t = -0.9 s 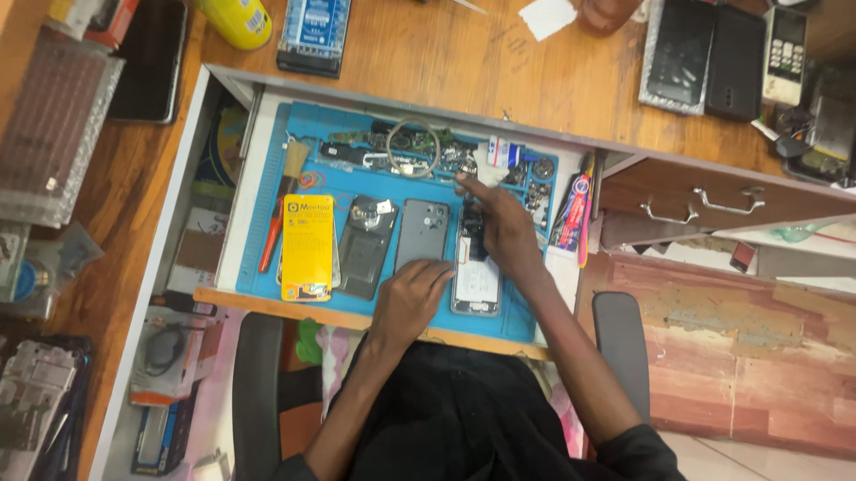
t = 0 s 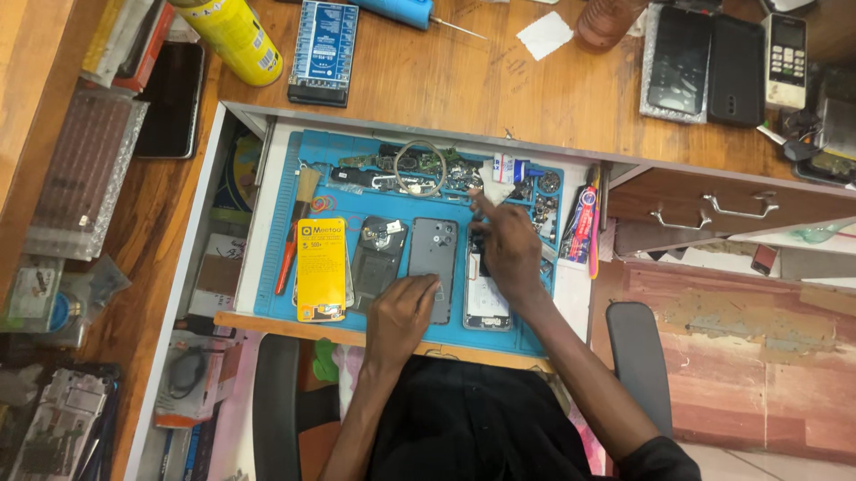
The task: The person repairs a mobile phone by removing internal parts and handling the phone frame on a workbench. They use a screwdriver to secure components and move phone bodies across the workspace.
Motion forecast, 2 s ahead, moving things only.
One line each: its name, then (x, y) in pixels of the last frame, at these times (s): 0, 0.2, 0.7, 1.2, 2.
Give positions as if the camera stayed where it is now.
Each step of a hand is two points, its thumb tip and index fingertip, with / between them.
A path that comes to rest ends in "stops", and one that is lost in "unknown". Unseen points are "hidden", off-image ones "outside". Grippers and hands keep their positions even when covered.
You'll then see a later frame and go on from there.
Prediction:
small silver precision screwdriver: (477, 210) (495, 203) (466, 223) (483, 231) (481, 231)
left hand: (433, 287)/(432, 276) (424, 280)/(420, 267) (424, 280)/(415, 260) (446, 262)/(447, 248) (444, 260)/(446, 248)
right hand: (482, 220)/(475, 190) (484, 215)/(510, 172) (458, 233)/(477, 189) (478, 237)/(501, 198) (477, 237)/(501, 198)

